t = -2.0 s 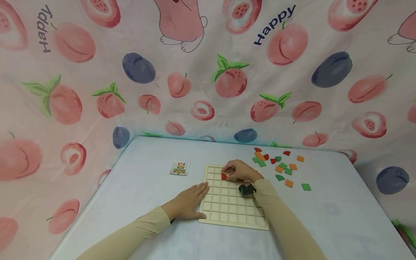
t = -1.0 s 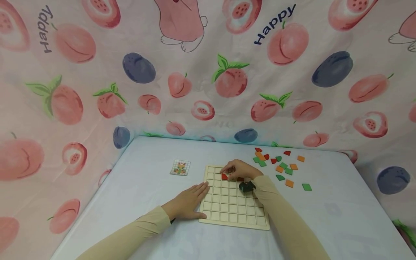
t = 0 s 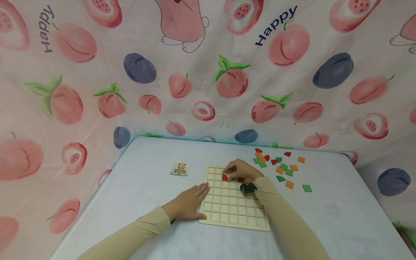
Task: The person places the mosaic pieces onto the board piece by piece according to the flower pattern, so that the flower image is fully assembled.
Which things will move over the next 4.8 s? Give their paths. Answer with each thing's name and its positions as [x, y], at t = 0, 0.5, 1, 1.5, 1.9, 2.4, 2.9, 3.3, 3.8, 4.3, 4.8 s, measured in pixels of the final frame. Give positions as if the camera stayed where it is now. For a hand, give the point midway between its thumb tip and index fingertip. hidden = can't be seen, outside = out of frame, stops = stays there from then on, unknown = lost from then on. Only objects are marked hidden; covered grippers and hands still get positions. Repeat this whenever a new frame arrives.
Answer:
orange square mosaic piece: [290, 185] [290, 185] [290, 185] [290, 185] [290, 185] [290, 184] [290, 185] [286, 184] [265, 178] [241, 182] [233, 184]
right hand: [226, 176] [238, 170] [264, 167] [287, 175] [290, 181] [290, 184] [291, 186] [287, 185] [266, 179] [242, 182] [234, 184]

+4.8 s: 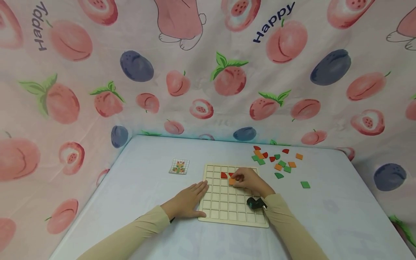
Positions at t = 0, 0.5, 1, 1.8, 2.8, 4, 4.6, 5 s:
right hand: [233, 182] [233, 183] [233, 183] [248, 171] [292, 159] [292, 165] stops

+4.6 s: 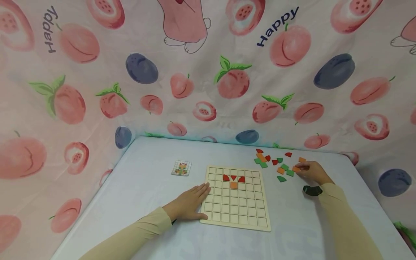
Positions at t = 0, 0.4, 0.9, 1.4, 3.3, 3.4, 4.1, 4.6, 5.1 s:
orange square mosaic piece: [296, 169] [297, 169] [294, 171] [277, 174] [242, 185] stops
right hand: [296, 171] [297, 171] [294, 172] [278, 176] [243, 185] [243, 185] [244, 185] [256, 177] [280, 168]

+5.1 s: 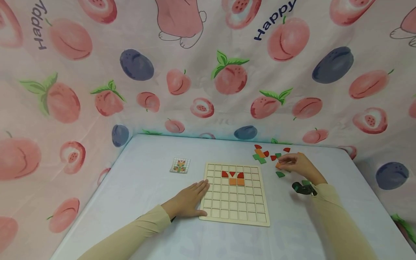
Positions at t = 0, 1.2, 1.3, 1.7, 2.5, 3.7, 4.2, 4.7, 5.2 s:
orange square mosaic piece: [279, 165] [276, 167] [275, 167] [275, 167] [273, 167] [269, 165] [253, 169] [233, 175] [227, 178]
right hand: [279, 164] [277, 165] [276, 165] [276, 167] [273, 169] [268, 167] [253, 170] [234, 175] [227, 179]

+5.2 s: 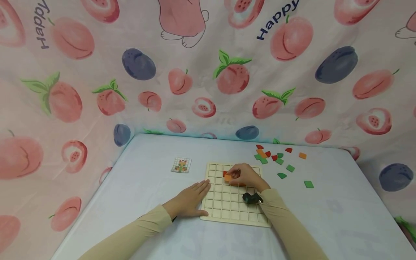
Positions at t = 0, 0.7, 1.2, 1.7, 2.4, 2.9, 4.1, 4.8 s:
right hand: [228, 179] [227, 181] [229, 180] [248, 171] [282, 162] [271, 155] [265, 158] [266, 159]

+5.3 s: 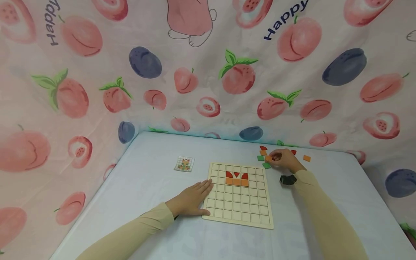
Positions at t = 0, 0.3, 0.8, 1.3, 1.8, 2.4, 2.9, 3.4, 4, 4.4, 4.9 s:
orange square mosaic piece: [268, 158] [268, 157] [260, 163] [244, 179] [238, 187] stops
right hand: [270, 160] [269, 159] [261, 165] [246, 180] [240, 187] [239, 189] [243, 187] [273, 176] [288, 173] [286, 175] [285, 179]

